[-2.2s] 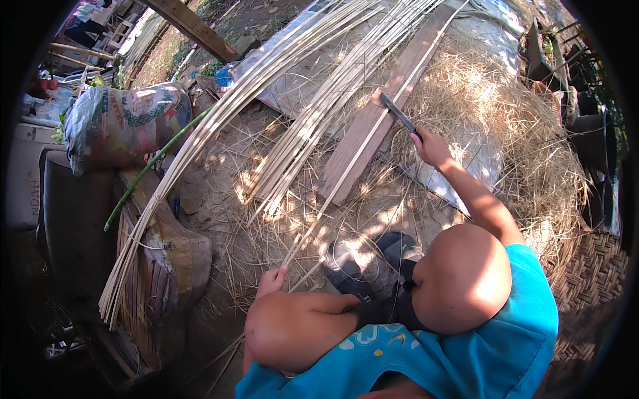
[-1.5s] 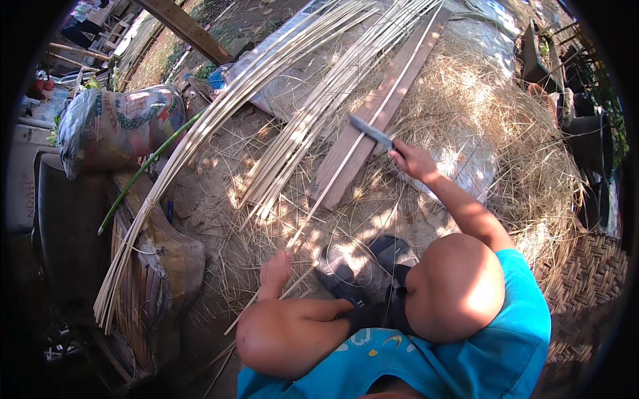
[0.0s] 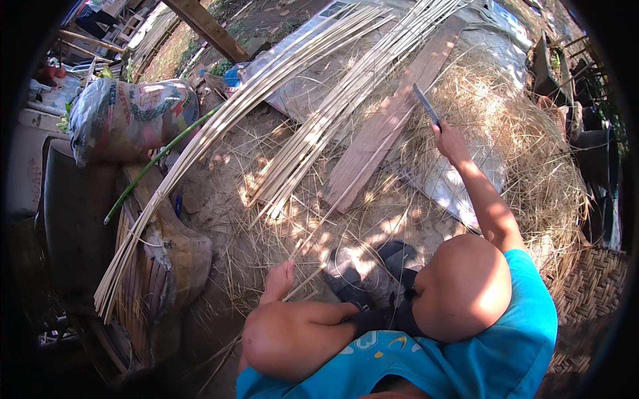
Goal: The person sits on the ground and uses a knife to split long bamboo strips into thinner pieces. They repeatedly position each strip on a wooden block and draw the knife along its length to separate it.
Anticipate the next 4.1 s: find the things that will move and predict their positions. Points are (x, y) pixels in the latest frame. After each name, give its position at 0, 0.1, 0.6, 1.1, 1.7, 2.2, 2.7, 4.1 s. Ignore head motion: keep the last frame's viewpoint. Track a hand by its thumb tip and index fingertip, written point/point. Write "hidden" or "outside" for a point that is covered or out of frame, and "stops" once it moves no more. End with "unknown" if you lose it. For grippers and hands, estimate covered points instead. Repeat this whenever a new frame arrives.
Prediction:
knife with black handle: (429, 110) (370, 163) (349, 211) (442, 106) (436, 111) (350, 204) (338, 226) (420, 126)
thin bamboo strip: (361, 172) (361, 166) (365, 149) (356, 178) (367, 172) (357, 164) (338, 192) (321, 227)
left hand: (292, 261)/(289, 268) (294, 258)/(294, 268) (310, 230)/(311, 242) (284, 271)/(282, 282) (307, 241)/(304, 243) (307, 242)/(306, 248) (317, 240)/(311, 244) (299, 252)/(299, 261)
right hand: (432, 125)/(437, 127) (385, 178)/(389, 173) (381, 187)/(382, 176) (440, 118)/(445, 122) (431, 130)/(437, 132) (374, 207)/(373, 195) (381, 204)/(380, 193) (421, 145)/(423, 141)

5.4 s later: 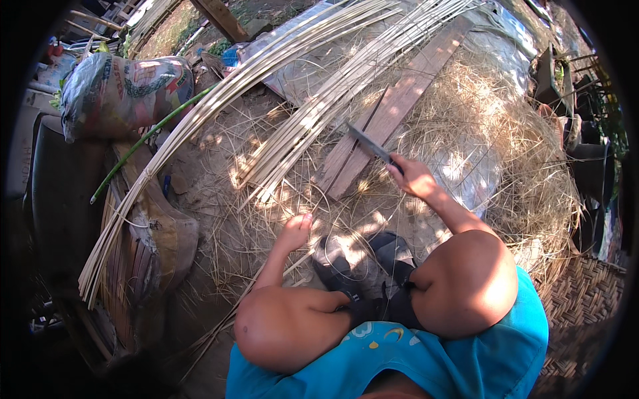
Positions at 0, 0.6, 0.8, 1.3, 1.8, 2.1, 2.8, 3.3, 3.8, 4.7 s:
knife with black handle: (375, 149) (419, 116) (338, 209) (341, 199) (410, 129) (408, 130) (408, 144) (369, 212) (335, 221) (348, 172)
thin bamboo strip: (316, 206) (308, 222) (316, 205) (308, 213) (261, 268) hidden hidden hidden hidden hidden
thin bamboo strip: hidden hidden hidden hidden hidden hidden hidden (370, 87) (394, 112) (395, 113)
left hand: (310, 217)/(310, 225) (293, 235)/(291, 243) (306, 221)/(299, 225) (304, 217)/(303, 225) (267, 272)/(265, 278) (232, 253)/(228, 246) (299, 107)/(298, 101) (375, 83)/(372, 90) (404, 103)/(400, 109) (409, 102)/(402, 111)
right hand: (397, 170)/(399, 163) (417, 138)/(422, 134) (368, 208)/(367, 194) (382, 178)/(383, 167) (418, 151)/(423, 143) (419, 153)/(424, 145) (413, 166)/(418, 159) (373, 220)/(370, 206) (375, 235)/(369, 226) (375, 209)/(367, 202)

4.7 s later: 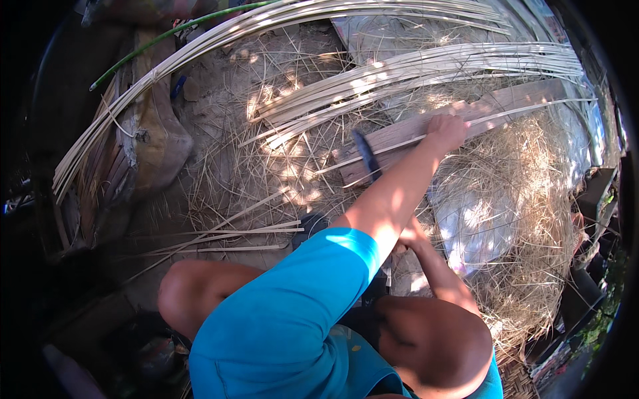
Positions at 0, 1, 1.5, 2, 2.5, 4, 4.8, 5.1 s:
knife with black handle: (370, 163) (445, 156) (424, 149) (353, 185) (382, 172) (339, 198) (454, 147) (483, 149)
thin bamboo strip: (449, 127) (462, 124) (447, 130) (432, 127) (425, 138) (427, 142) (412, 141) (413, 143)
left hand: (470, 125)/(457, 129) (354, 169)/(329, 171) (319, 188)/(315, 186) (310, 192)/(312, 184) (307, 193)/(301, 192) (295, 197)/(286, 200) (284, 202)/(277, 206) (284, 202)/(279, 205)
right hand: (379, 217)/(375, 204) (445, 195)/(458, 176) (418, 184)/(424, 177) (398, 190)/(404, 184) (424, 188)/(430, 181) (375, 216)/(381, 199) (448, 173)/(456, 165) (469, 177)/(477, 174)

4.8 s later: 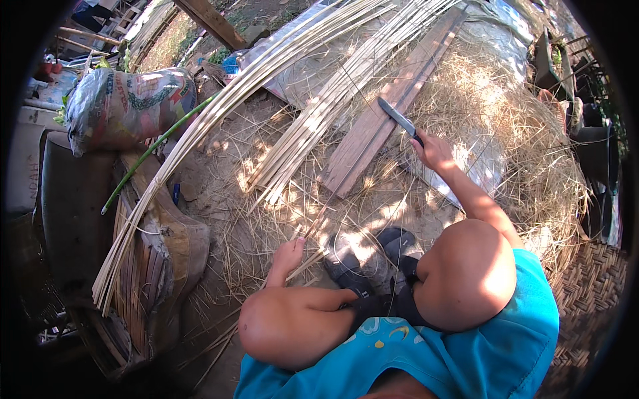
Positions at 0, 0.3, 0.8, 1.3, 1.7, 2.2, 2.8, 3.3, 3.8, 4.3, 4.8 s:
knife with black handle: (403, 122) (427, 107) (388, 140) (401, 127) (459, 102) (443, 97) (401, 124) (430, 107) (384, 137) (394, 130) (391, 131)
thin bamboo strip: (374, 140) (375, 140) (373, 145) (371, 150) (366, 149) (374, 137) (360, 155) (378, 143) (366, 145) (359, 157) (364, 152)
left hand: (304, 239)/(302, 247) (304, 237)/(301, 243) (310, 233)/(304, 239) (291, 251)/(286, 263) (287, 250)/(282, 259) (313, 221)/(309, 229) (288, 260)/(286, 268) (314, 222)/(309, 224) (300, 232)/(301, 250) (294, 245)/(293, 255) (316, 225)/(310, 230)
right hand: (411, 143)/(415, 133) (431, 136)/(436, 129) (409, 164)/(411, 153) (406, 152)/(409, 143) (453, 118)/(455, 121) (434, 117)/(440, 116) (411, 146)/(415, 138) (432, 131)/(437, 127) (396, 158)/(398, 147) (417, 137)/(421, 134) (407, 155)/(410, 149)

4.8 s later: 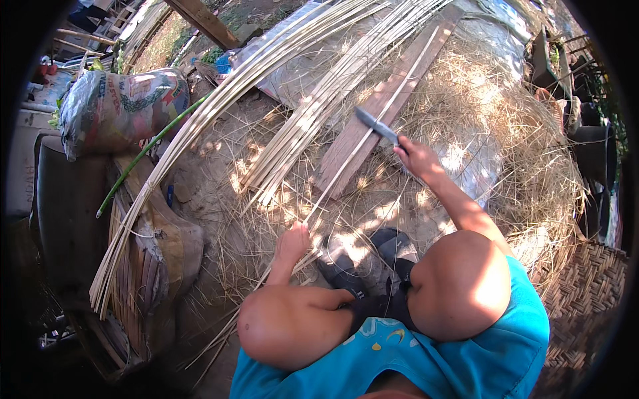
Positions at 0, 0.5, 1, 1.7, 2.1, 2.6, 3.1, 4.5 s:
knife with black handle: (382, 130) (377, 132) (394, 117) (350, 173) (347, 189) (406, 108) (379, 146) (426, 102)
thin bamboo strip: (354, 152) (350, 151) (350, 162) (336, 181) (333, 181) (307, 229) (316, 212) (313, 216)
left hand: (307, 226)/(302, 232) (304, 223)/(303, 230) (298, 237)/(295, 244) (280, 250)/(283, 266) (304, 218)/(304, 229) (288, 249)/(287, 260) (304, 229)/(299, 235) (304, 229)/(300, 234)
right hand: (399, 155)/(402, 148) (386, 161)/(390, 152) (405, 140)/(409, 136) (379, 172)/(384, 160) (382, 177)/(383, 167) (406, 130)/(410, 126) (391, 168)/(393, 154) (417, 126)/(422, 124)

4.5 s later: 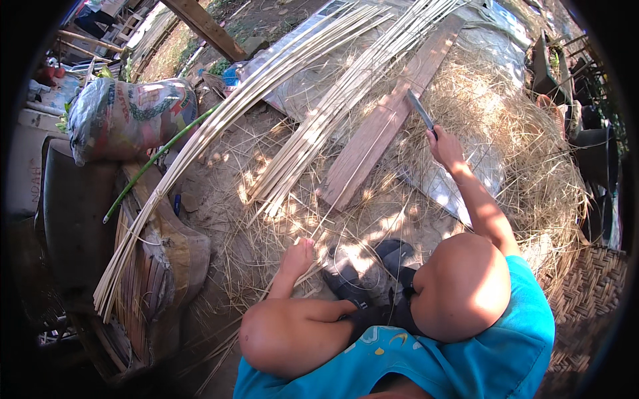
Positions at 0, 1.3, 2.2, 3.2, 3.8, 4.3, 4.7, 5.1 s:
knife with black handle: (423, 115) (369, 164) (373, 161) (374, 161) (394, 152) (382, 167) (382, 170) (351, 203)
thin bamboo strip: (316, 230) (284, 268) (283, 268) (294, 254) (268, 288) hidden hidden hidden
thin bamboo strip: hidden hidden hidden hidden hidden hidden (302, 96) (323, 65)
left hand: (308, 242)/(305, 248) (256, 271)/(244, 268) (239, 262)/(239, 253) (286, 259)/(285, 263) (234, 271)/(227, 257) (301, 133)/(299, 133) (292, 113)/(283, 112) (314, 79)/(315, 84)
right hand: (415, 139)/(421, 136) (382, 182)/(387, 171) (383, 177)/(387, 166) (387, 176)/(390, 165) (400, 169)/(405, 162) (392, 189)/(395, 178) (391, 192)/(395, 178) (373, 223)/(371, 205)

